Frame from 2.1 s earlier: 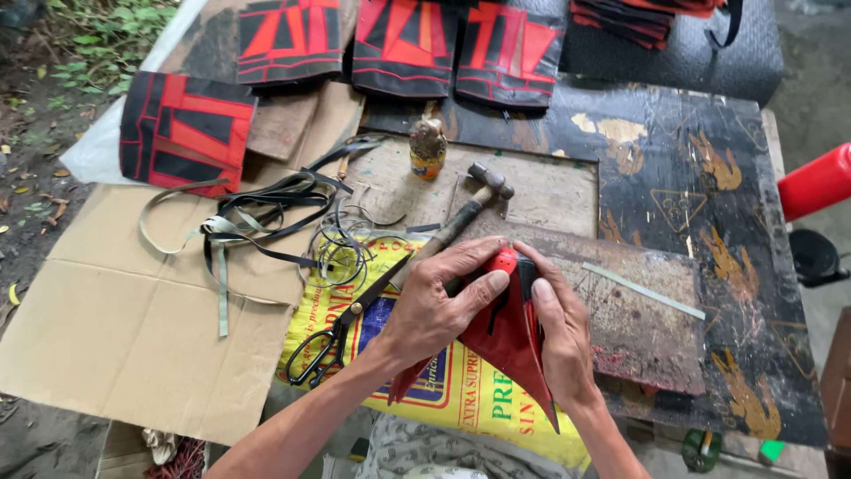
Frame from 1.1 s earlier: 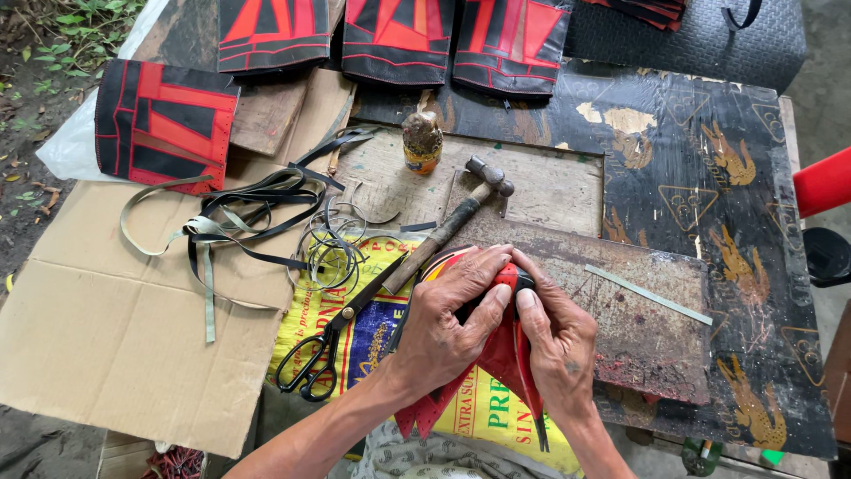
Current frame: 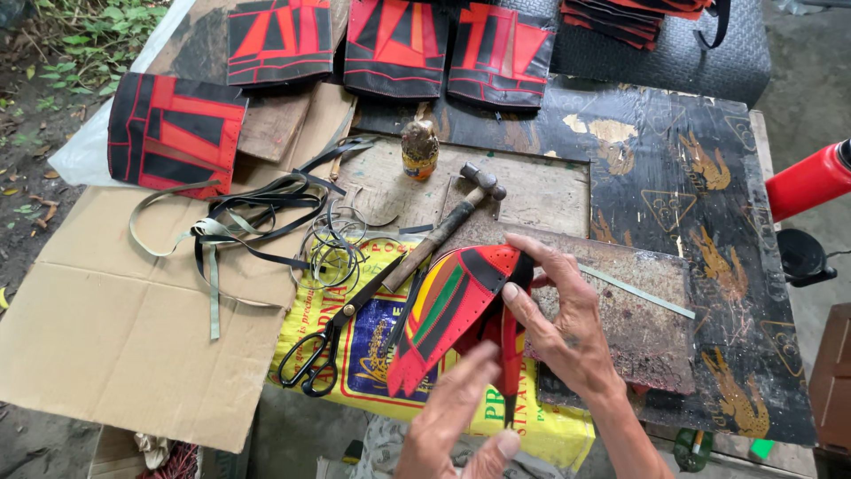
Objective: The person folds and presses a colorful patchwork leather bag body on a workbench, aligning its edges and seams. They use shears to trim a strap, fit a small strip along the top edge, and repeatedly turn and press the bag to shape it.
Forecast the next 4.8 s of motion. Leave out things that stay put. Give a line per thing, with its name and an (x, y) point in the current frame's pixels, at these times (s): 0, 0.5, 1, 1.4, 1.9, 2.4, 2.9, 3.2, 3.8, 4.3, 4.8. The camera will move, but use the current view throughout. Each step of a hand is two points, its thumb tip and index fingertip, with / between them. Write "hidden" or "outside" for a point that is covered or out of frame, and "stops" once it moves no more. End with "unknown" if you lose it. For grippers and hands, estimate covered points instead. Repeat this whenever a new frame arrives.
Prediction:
colorful patchwork leather bag body: (459, 303) (444, 344) (475, 348) (478, 355) (494, 352) (486, 340) (490, 339) (497, 341) (496, 336) (496, 318) (485, 314)
left hand: (517, 428)/(498, 354) (481, 359)/(497, 342) (489, 373)/(509, 345) (491, 388)/(518, 368) (486, 336)/(522, 329) (487, 353)/(515, 348) (484, 343)/(513, 339) (495, 348)/(523, 344) (513, 361)/(532, 355) (521, 353)/(535, 344) (521, 365)/(527, 342)
right hand: (507, 291)/(513, 237) (499, 375)/(513, 316) (539, 386)/(545, 368) (539, 401)/(543, 388) (529, 367)/(534, 360) (522, 382)/(530, 378) (532, 371)/(535, 365) (534, 374)/(541, 368) (549, 385)/(560, 384) (555, 375)/(558, 365) (554, 371)/(557, 365)

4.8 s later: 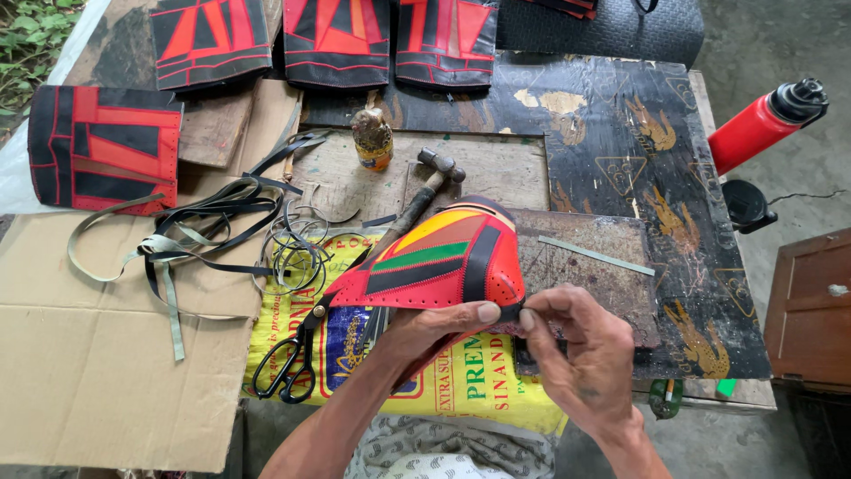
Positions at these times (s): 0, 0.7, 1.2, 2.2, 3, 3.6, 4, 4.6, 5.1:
colorful patchwork leather bag body: (441, 263) (434, 258) (432, 259) (468, 259) (458, 273) (437, 271) (460, 312) (464, 313) (558, 316)
left hand: (488, 313)/(493, 290) (496, 316)/(496, 305) (520, 298)/(528, 294) (499, 285)/(516, 286) (472, 295)/(491, 277) (504, 353)/(510, 319) (455, 303)/(461, 201) (468, 329)/(487, 255) (596, 318)/(626, 278)
right hand: (524, 314)/(527, 307) (534, 315)/(536, 302) (542, 292)/(546, 278) (541, 289)/(542, 281) (518, 300)/(521, 288) (503, 277)/(518, 211) (488, 282)/(502, 242) (541, 320)/(529, 267) (548, 368)/(537, 344)

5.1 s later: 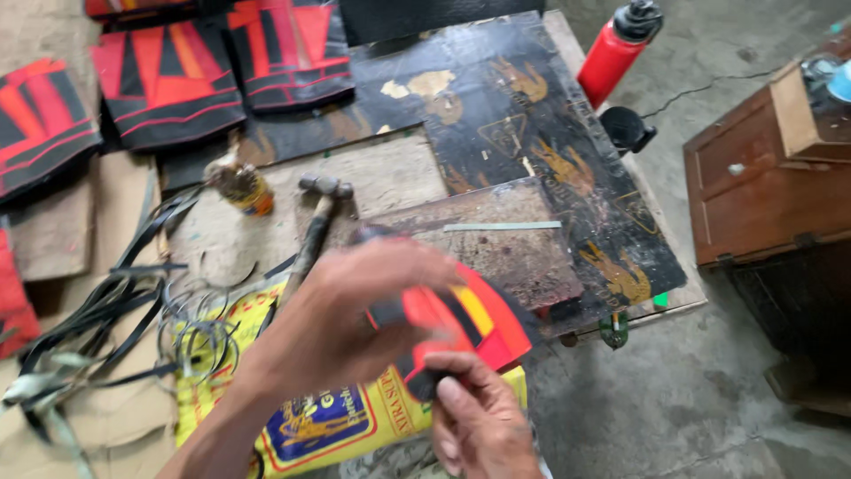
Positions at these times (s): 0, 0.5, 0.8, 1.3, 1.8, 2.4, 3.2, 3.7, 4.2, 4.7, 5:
colorful patchwork leather bag body: (452, 319) (459, 278) (448, 279) (420, 243) (366, 272) (424, 267) (427, 268) (427, 268) (404, 260) (399, 249) (389, 250)
short grey-green and black leather strip: (503, 226) (494, 198) (489, 200) (383, 247) (341, 342) (395, 294) (395, 298) (373, 293) (365, 291) (347, 260) (309, 238)
left hand: (440, 344)/(454, 293) (542, 185)/(540, 187) (536, 189)/(538, 191) (374, 249)/(373, 250) (318, 350)/(322, 346) (392, 288)/(391, 289) (398, 288)/(398, 289) (365, 284)/(366, 287) (352, 280)/(354, 281) (334, 226)/(336, 231) (297, 222)/(298, 228)
right hand: (450, 383)/(434, 361) (445, 343)/(434, 332) (437, 340)/(427, 329) (425, 304)/(410, 299) (371, 338)/(365, 331) (501, 326)/(499, 323) (599, 293)/(611, 295) (497, 307)/(523, 274) (458, 323)/(481, 273) (435, 310)/(454, 252) (414, 307)/(423, 257)

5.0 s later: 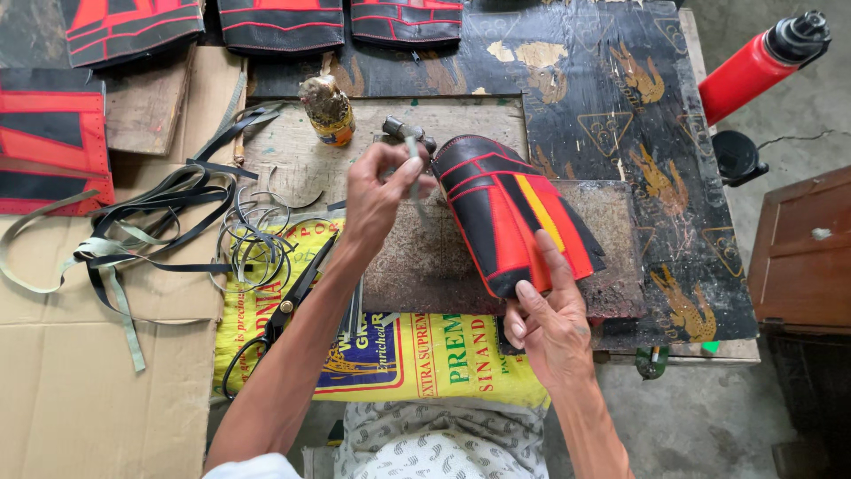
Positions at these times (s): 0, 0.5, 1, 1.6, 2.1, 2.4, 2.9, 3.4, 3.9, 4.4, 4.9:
colorful patchwork leather bag body: (509, 217) (490, 217) (492, 220) (490, 220) (486, 221) (485, 220) (486, 223) (485, 211) (488, 191) (485, 180) (492, 171)
short grey-green and black leather strip: (416, 180) (433, 313) (461, 311) (466, 308) (467, 303) (466, 302) (468, 302) (475, 297) (496, 270) (522, 254) (535, 242)
left hand: (420, 158)/(417, 165) (439, 313)/(438, 296) (464, 298)/(465, 303) (462, 298)/(464, 307) (461, 299)/(466, 306) (463, 303)/(466, 306) (464, 315)/(463, 315) (460, 323)/(462, 324) (478, 297)/(480, 299) (501, 279)/(501, 283) (514, 263)/(511, 269)
right hand: (526, 287)/(544, 235) (504, 285)/(509, 244) (489, 288)/(497, 248) (487, 291)/(496, 253) (476, 286)/(492, 255) (473, 284)/(492, 255) (478, 287)/(497, 256) (495, 276)/(511, 246) (518, 254)/(532, 227) (559, 232)/(561, 217) (574, 234)/(567, 217)

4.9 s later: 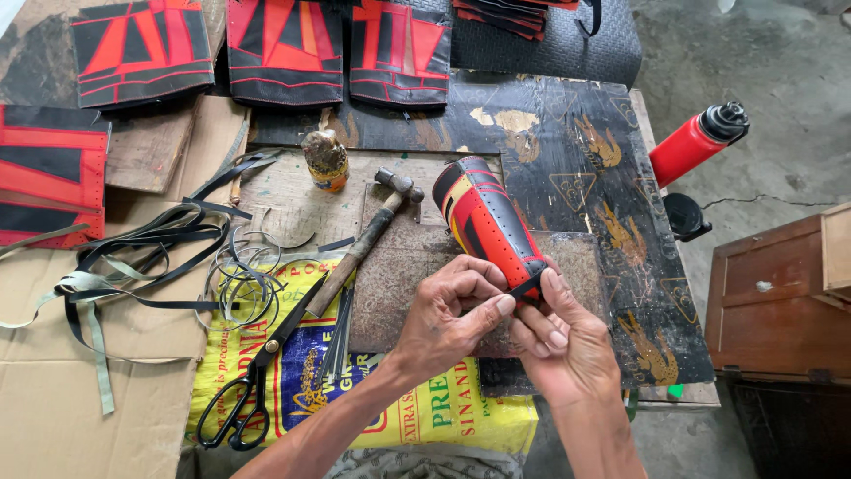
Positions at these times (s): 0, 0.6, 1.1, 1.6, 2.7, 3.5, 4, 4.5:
colorful patchwork leather bag body: (485, 224) (504, 220) (522, 234) (538, 235) (542, 238) (520, 236) (505, 229) (494, 254)
short grey-green and black leather strip: (523, 286) (550, 284) (560, 273) (575, 269) (587, 270) (563, 267) (530, 253) (505, 277)
left hand: (506, 304)/(503, 310) (537, 295)/(532, 295) (531, 285)/(521, 280) (547, 277)/(537, 270) (575, 271)/(565, 263) (554, 272)/(549, 254) (228, 396)/(215, 387) (262, 436)/(247, 422)
right hand: (555, 280)/(548, 266) (582, 260)/(572, 264) (612, 252)/(614, 266) (627, 260)/(632, 256) (628, 259)/(628, 265) (585, 251)/(608, 244) (601, 258)/(599, 259) (546, 282)/(550, 297)

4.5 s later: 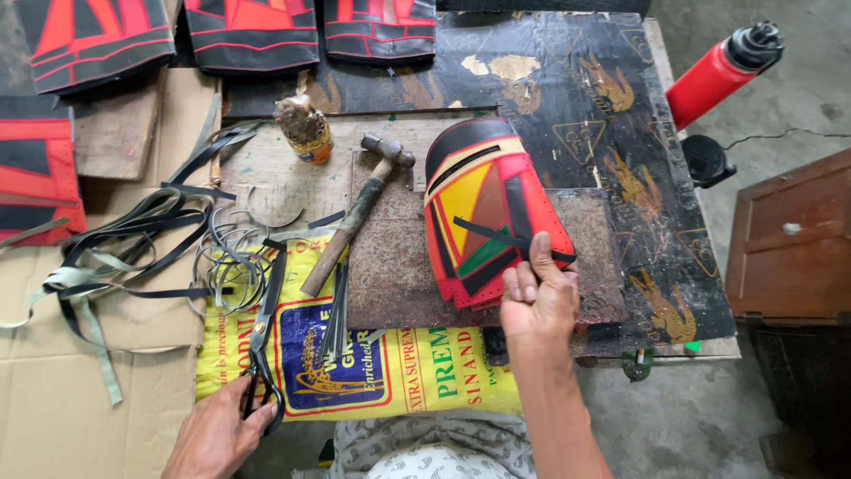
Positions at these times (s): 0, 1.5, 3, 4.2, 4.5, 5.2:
colorful patchwork leather bag body: (489, 213) (473, 205) (473, 194) stops
short grey-green and black leather strip: (503, 237) (495, 234) (503, 216) (495, 209) (494, 210) (467, 211)
large black shears: (261, 333) (438, 321) (435, 313) (445, 292) (443, 297) (425, 299)
left hand: (268, 410)/(252, 397) (366, 400)/(392, 390) (412, 378)/(406, 327) (427, 347)/(420, 302) (419, 356)/(421, 328) (417, 362)/(424, 350)
right hand: (547, 240)/(553, 255) (561, 245)/(541, 242) (562, 247)/(557, 224) (552, 235)/(550, 221) (550, 237)/(550, 223) (556, 235)/(548, 229)

